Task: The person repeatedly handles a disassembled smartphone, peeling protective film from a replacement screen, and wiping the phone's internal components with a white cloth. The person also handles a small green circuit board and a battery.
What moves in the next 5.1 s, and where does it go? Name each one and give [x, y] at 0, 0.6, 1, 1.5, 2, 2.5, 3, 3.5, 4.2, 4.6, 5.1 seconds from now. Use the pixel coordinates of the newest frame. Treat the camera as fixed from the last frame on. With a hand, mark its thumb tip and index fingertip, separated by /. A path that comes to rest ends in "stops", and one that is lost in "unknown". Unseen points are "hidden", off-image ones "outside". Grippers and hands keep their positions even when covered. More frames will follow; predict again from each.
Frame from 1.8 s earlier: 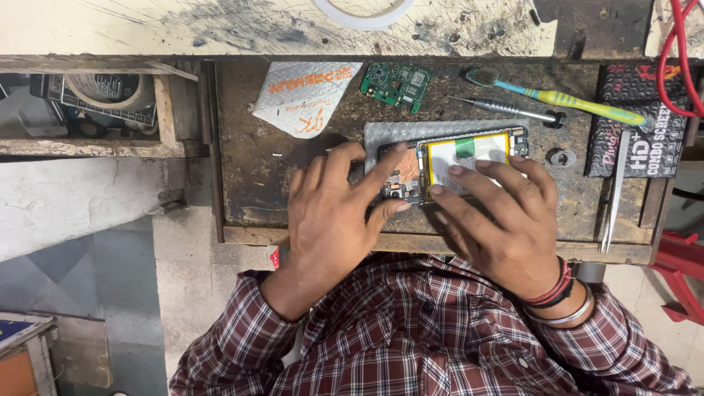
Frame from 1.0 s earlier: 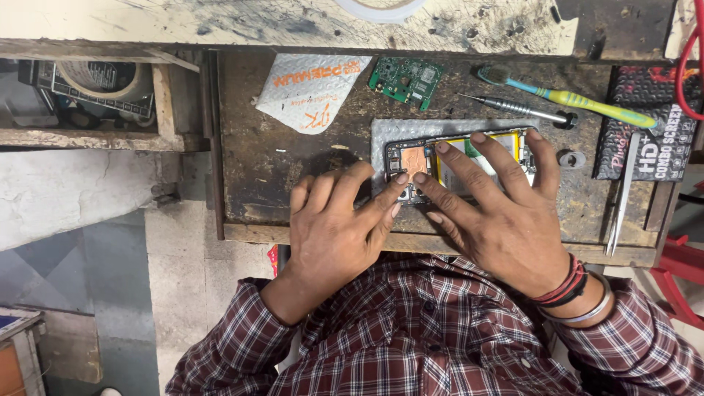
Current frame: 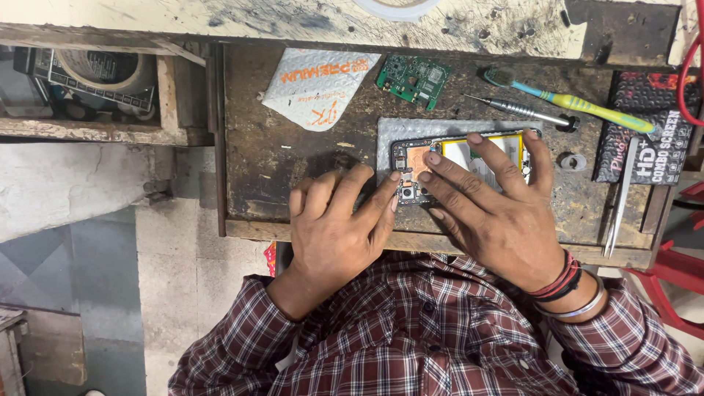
left hand: [391, 204]/[394, 178] [394, 208]/[397, 182] [398, 211]/[398, 183] [403, 209]/[402, 175] [406, 206]/[405, 170] [409, 203]/[409, 168] stops
right hand: [435, 212]/[426, 179] [436, 211]/[427, 179] [435, 218]/[426, 180] [435, 214]/[428, 181] [439, 211]/[428, 180] [449, 196]/[445, 145] [450, 194]/[449, 145] [454, 204]/[442, 159] [453, 195]/[440, 158] [461, 218]/[450, 179] [461, 217]/[449, 175]

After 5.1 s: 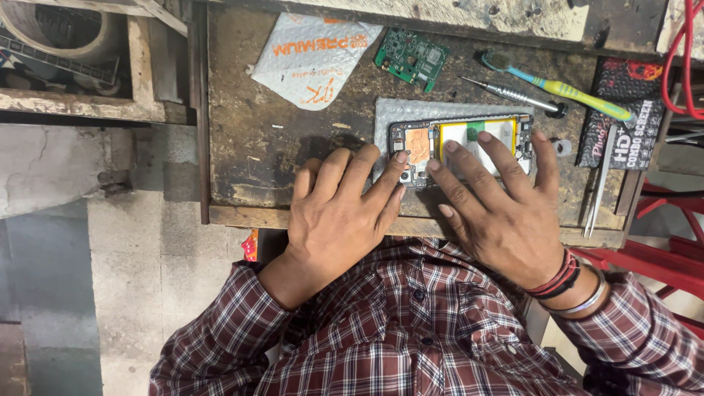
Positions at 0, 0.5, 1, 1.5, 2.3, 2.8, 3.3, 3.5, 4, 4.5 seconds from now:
disassembled smartphone: [460, 151] [458, 150] [454, 146] [447, 149] [450, 149] [423, 129] [406, 133] [400, 135] stops
left hand: [399, 192]/[399, 157] [397, 188]/[397, 153] [395, 188]/[396, 151] [394, 192]/[388, 151] [388, 159]/[426, 149] [434, 145]/[429, 112] [411, 122]/[411, 111] [408, 128]/[410, 111] [410, 131]/[404, 106] [413, 130]/[407, 113]
right hand: [445, 205]/[435, 163] [444, 200]/[432, 161] [472, 187]/[461, 139] [462, 173]/[460, 143] [498, 163]/[483, 143] [443, 158]/[458, 136] [449, 161]/[437, 133] [443, 155]/[432, 138] [440, 155]/[430, 146] [440, 157]/[431, 147]

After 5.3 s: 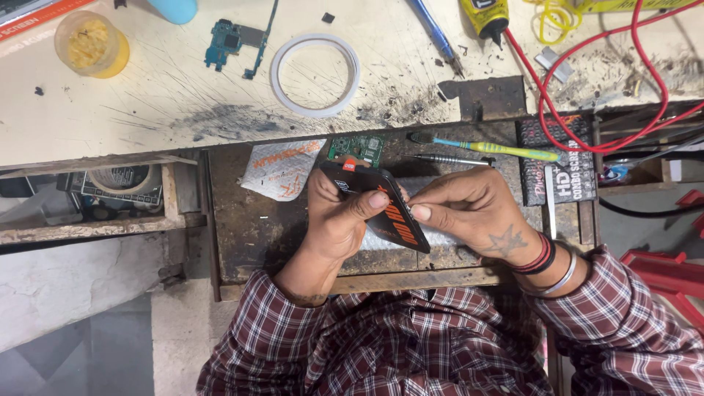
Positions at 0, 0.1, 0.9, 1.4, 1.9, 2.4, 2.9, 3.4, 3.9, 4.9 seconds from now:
disassembled smartphone: [378, 205] [380, 204] [381, 202] [383, 200] [382, 200] [382, 200] [383, 198] [395, 180] [411, 172] [419, 168]
left hand: [383, 198]/[379, 188] [386, 197]/[385, 189] [387, 191]/[388, 181] [387, 189]/[388, 180] [388, 187]/[387, 178] [388, 188]/[385, 178] [389, 186]/[387, 177] [397, 168]/[402, 155] [365, 167]/[408, 145] [381, 179]/[418, 151]
right hand: [418, 214]/[411, 208] [419, 213]/[413, 209] [419, 208]/[414, 203] [419, 207]/[414, 202] [419, 206]/[413, 201] [418, 205]/[412, 198] [421, 202]/[413, 195] [426, 189]/[422, 176] [439, 179]/[431, 166] [442, 178]/[438, 173]

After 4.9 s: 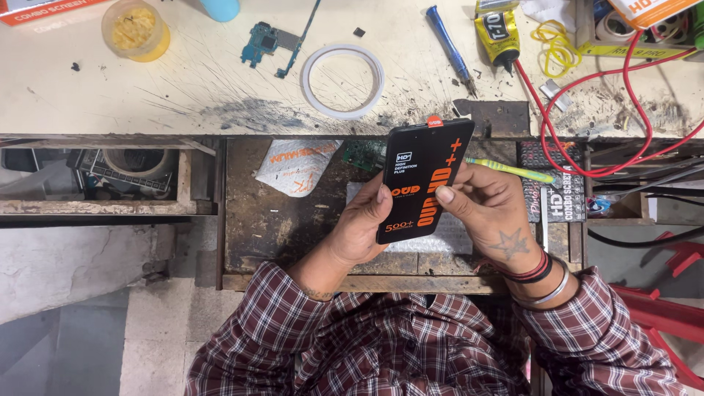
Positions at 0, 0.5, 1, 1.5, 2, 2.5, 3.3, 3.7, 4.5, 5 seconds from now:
disassembled smartphone: [421, 181] [424, 181] [413, 199] [410, 202] [410, 206] [412, 211] [416, 215] [414, 214] [414, 211] [423, 241]
left hand: [385, 188]/[421, 166] [389, 191]/[417, 169] [407, 251]/[382, 131] [407, 237]/[389, 164] [413, 241]/[399, 162] [416, 246]/[401, 164] [419, 250]/[405, 171] [416, 246]/[403, 166] [414, 245]/[400, 164] [403, 260]/[427, 174]
right hand: [442, 192]/[438, 187] [444, 196]/[438, 189] [440, 219]/[444, 200] [426, 231]/[422, 190] [419, 241]/[409, 194] [421, 245]/[411, 196] [423, 251]/[416, 197] [420, 251]/[412, 199] [425, 247]/[415, 208] [431, 223]/[425, 210]

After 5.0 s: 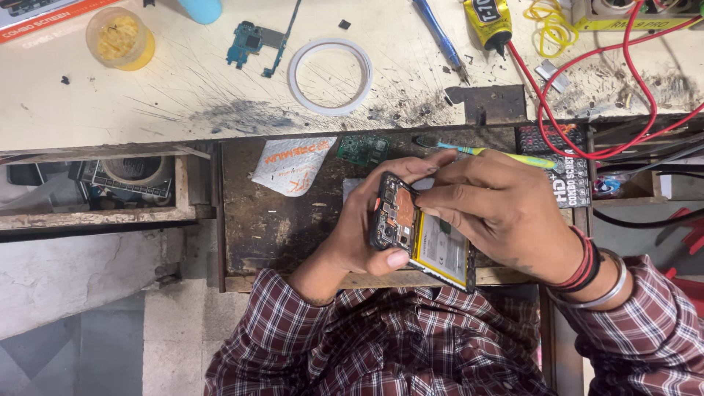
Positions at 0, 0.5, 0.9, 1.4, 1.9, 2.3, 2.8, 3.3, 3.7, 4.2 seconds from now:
left hand: [405, 254]/[426, 165] [409, 250]/[434, 156] [417, 247]/[435, 151] [418, 247]/[436, 149] [414, 244]/[442, 167] [414, 243]/[441, 169] [414, 239]/[435, 160] [414, 234]/[434, 153] [410, 226]/[429, 151] [409, 233]/[434, 152]
right hand: [432, 215]/[425, 202] [433, 216]/[429, 201] [436, 216]/[435, 201] [436, 215]/[437, 200] [439, 215]/[442, 203] [439, 216]/[439, 200] [445, 231]/[434, 199] [442, 237]/[430, 197] [443, 235]/[427, 194] [453, 229]/[436, 195]

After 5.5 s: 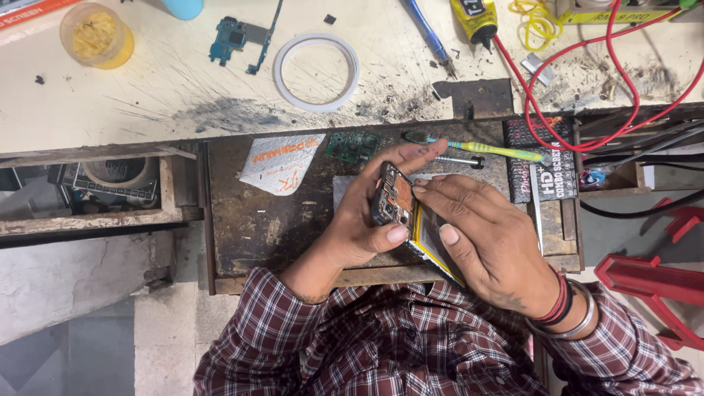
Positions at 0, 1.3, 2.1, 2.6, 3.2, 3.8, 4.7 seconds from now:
right hand: [440, 227]/[424, 191] [430, 233]/[420, 189] [422, 257]/[418, 189] [439, 247]/[429, 194] [431, 248]/[418, 196] [434, 246]/[422, 197] [435, 244]/[426, 204]

